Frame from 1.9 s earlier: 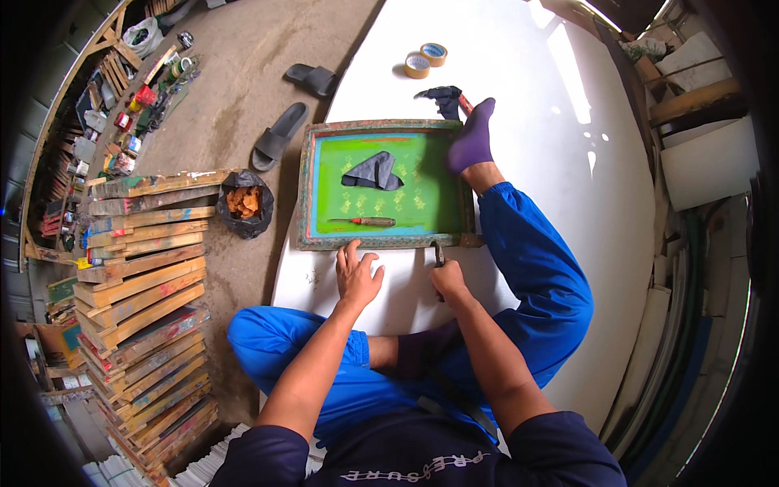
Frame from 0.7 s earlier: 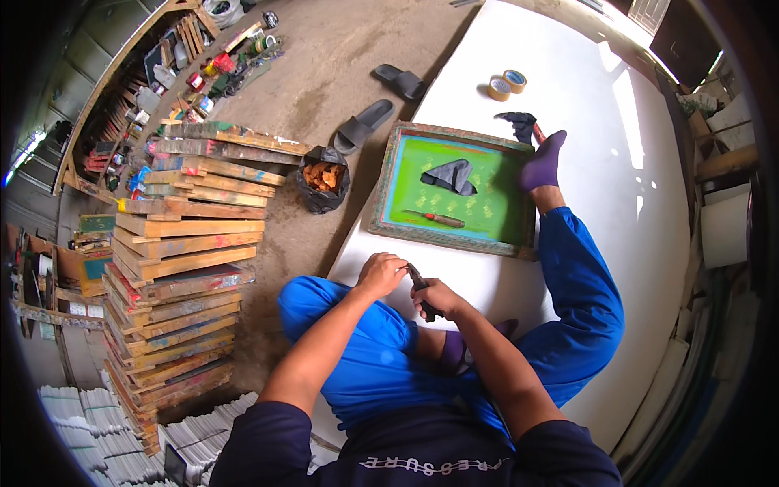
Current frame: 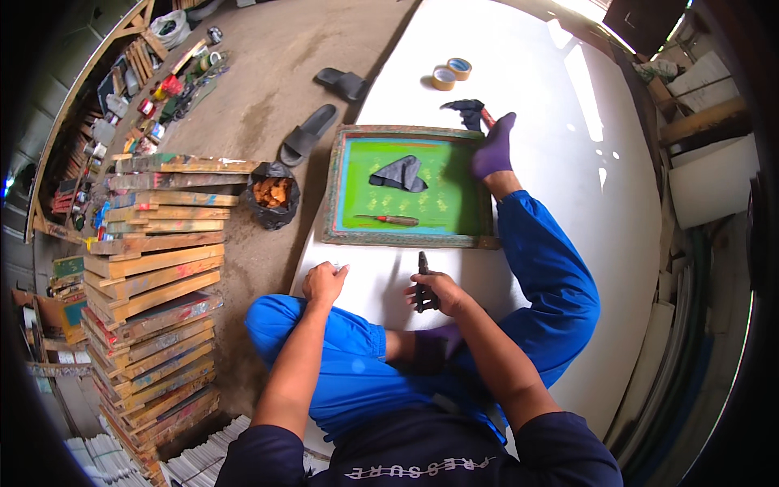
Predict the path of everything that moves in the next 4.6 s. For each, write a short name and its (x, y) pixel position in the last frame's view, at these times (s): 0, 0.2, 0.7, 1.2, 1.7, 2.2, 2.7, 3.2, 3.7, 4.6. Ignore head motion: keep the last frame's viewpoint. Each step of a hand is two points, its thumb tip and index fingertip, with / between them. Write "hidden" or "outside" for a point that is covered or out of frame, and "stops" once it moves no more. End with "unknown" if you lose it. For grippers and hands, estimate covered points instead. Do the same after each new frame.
black pliers: (424, 276) (452, 263) (460, 265) (463, 263) (463, 261) (463, 260) (420, 281) (387, 289) (429, 276) (468, 263)
left hand: (347, 269)/(335, 275) (359, 265)/(348, 271) (395, 268)/(389, 259) (396, 273)/(392, 259) (398, 277)/(395, 263) (397, 277)/(395, 263) (397, 272)/(394, 261) (368, 268)/(366, 270) (348, 272)/(342, 276) (399, 279)/(394, 270)
right hand: (414, 276)/(410, 280) (445, 261)/(439, 253) (454, 269)/(453, 264) (452, 267)/(453, 268) (454, 264)/(455, 269) (462, 272)/(461, 268) (417, 297)/(414, 291) (385, 305)/(381, 299) (422, 284)/(423, 283) (459, 263)/(461, 269)

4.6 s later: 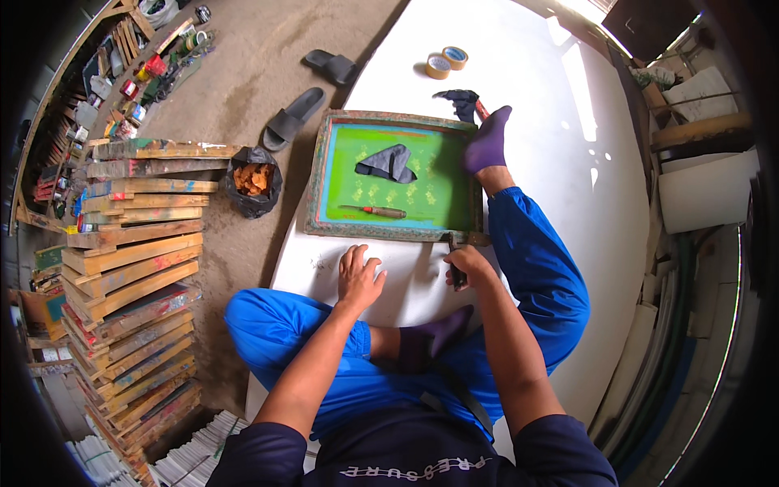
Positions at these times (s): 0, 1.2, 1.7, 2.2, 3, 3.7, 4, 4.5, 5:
black pliers: (455, 258) (454, 262) (459, 258) (463, 256) (430, 267) (382, 287) (425, 265) (442, 258) (444, 255)
left hand: (384, 273)/(378, 263) (387, 275)/(382, 268) (387, 275)/(382, 268) (390, 274)/(385, 268) (385, 271)/(380, 265) (341, 262)/(342, 265) (325, 261)/(318, 264) (380, 266)/(374, 247) (386, 270)/(380, 252)
right hand: (446, 258)/(447, 264) (443, 262)/(443, 267) (450, 258)/(451, 263) (456, 262)/(460, 267) (427, 275)/(430, 269) (376, 299)/(375, 290) (414, 269)/(418, 273) (434, 263)/(438, 272) (441, 266)/(442, 264)

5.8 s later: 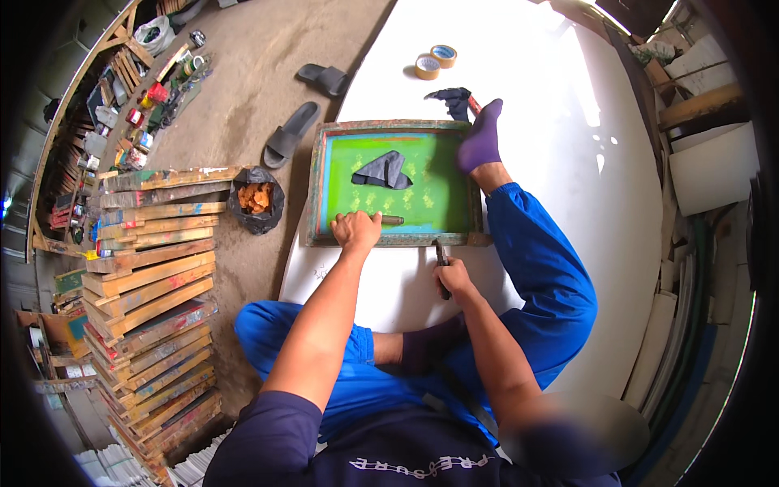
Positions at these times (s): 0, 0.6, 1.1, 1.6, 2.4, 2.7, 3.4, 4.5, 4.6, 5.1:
black pliers: (442, 262) (416, 271) (357, 292) (355, 295) (448, 260) (448, 259) (450, 259) (374, 297) (379, 295) (444, 263)
red and gray handled screwdriver: (374, 219) (342, 202) (321, 278) (315, 275) (379, 267) (383, 268) (387, 273) (308, 281) (308, 280) (352, 269)
left hand: (378, 216)/(364, 223) (347, 198)/(353, 198) (338, 268)/(339, 270) (328, 265)/(329, 273) (388, 272)/(371, 237) (391, 274)/(377, 240) (395, 280)/(380, 245) (327, 269)/(325, 277) (326, 268)/(325, 278) (367, 263)/(363, 275)
right hand: (436, 273)/(435, 270) (411, 283)/(409, 279) (355, 306)/(352, 302) (353, 306)/(346, 301) (440, 266)/(441, 268) (439, 267)/(442, 270) (446, 266)/(449, 264) (364, 301)/(364, 297) (368, 299)/(368, 296) (433, 264)/(435, 268)

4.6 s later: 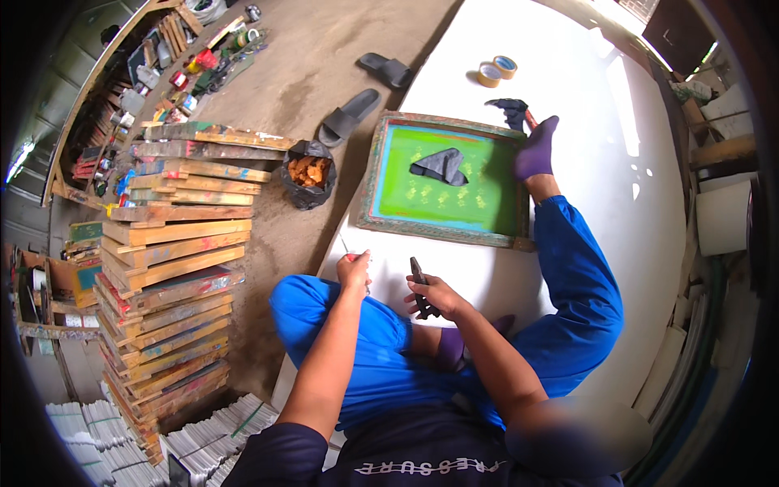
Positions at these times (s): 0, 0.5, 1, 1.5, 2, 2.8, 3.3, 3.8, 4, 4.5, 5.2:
black pliers: (420, 282) (486, 261) (496, 255) (494, 253) (447, 271) (397, 281) (430, 270) (480, 260) stops
red and gray handled screwdriver: (351, 258) (397, 253) (418, 250) (419, 253) (415, 252) (367, 255) (349, 249) (409, 252) stops
left hand: (370, 249)/(366, 258) (412, 249)/(406, 261) (433, 250)/(426, 257) (434, 251)/(428, 258) (429, 251)/(431, 256) (383, 258)/(379, 263) (365, 247)/(358, 257) (416, 257)/(412, 232) (422, 259)/(419, 232) (425, 260)/(421, 232) (424, 257)/(418, 239)
right hand: (410, 284)/(408, 282) (477, 260)/(476, 265) (487, 257)/(491, 264) (492, 263)/(492, 268) (444, 278)/(447, 276) (389, 291)/(395, 289) (419, 271)/(422, 276) (471, 259)/(472, 269) (472, 259)/(473, 269) (479, 266)/(476, 268) (473, 269)/(473, 267)

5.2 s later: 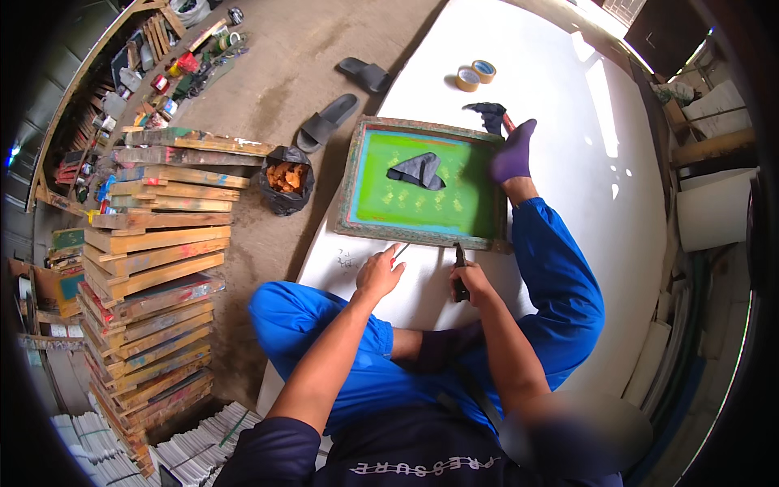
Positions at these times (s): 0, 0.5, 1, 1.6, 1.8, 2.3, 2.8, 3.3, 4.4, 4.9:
black pliers: (460, 267) (388, 283) (399, 280) (459, 267) (460, 265) (461, 263) (454, 271) (386, 287) (456, 265) (458, 262)
red and gray handled screwdriver: (393, 259) (359, 260) (333, 256) (398, 260) (398, 262) (402, 261) (394, 259) (361, 262) (382, 261) (384, 262)
left hand: (403, 265)/(397, 247) (374, 262)/(371, 261) (350, 260)/(340, 265) (407, 266)/(402, 242) (408, 267)/(403, 244) (410, 267)/(404, 246) (408, 261)/(402, 251) (375, 258)/(369, 262) (397, 262)/(385, 267) (399, 263)/(387, 269)
right hand: (452, 276)/(452, 273) (383, 296)/(380, 292) (391, 283)/(389, 281) (449, 267)/(449, 275) (449, 265)/(449, 271) (458, 272)/(454, 269) (443, 280)/(442, 274) (381, 298)/(374, 291) (446, 262)/(446, 269) (452, 268)/(451, 272)

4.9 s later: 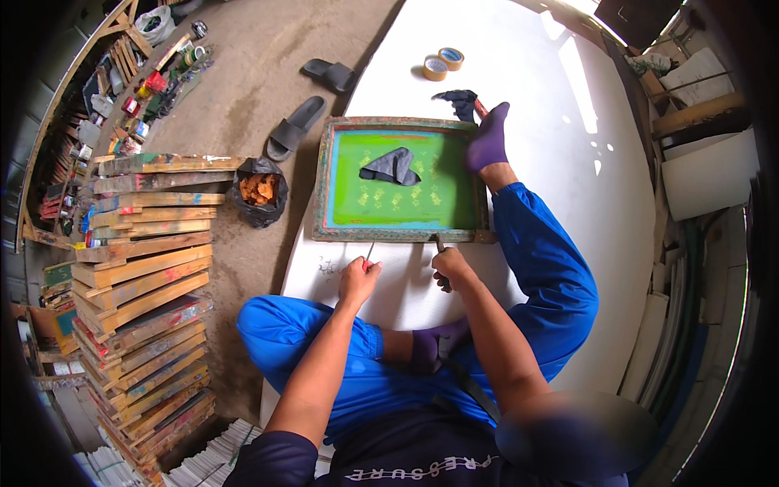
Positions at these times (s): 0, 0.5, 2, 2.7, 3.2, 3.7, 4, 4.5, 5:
black pliers: (441, 256) (441, 258) (371, 291) (438, 258) (437, 257) (432, 267) (383, 285) (372, 287) (427, 267)
red and gray handled screwdriver: (365, 264) (373, 261) (329, 264) (336, 267) (342, 266) (341, 268) (349, 270) (328, 271) (335, 270)
left hand: (381, 264)/(369, 271) (389, 259)/(379, 265) (338, 258)/(339, 264) (350, 260)/(348, 269) (356, 262)/(353, 270) (358, 264)/(357, 266) (365, 264)/(366, 263) (341, 261)/(341, 267) (351, 261)/(348, 271)
right hand: (435, 262)/(435, 266) (435, 267)/(433, 265) (371, 299)/(361, 294) (431, 266)/(435, 273) (436, 266)/(433, 266) (422, 282)/(422, 275) (380, 302)/(378, 295) (366, 296)/(362, 290) (417, 273)/(418, 273)

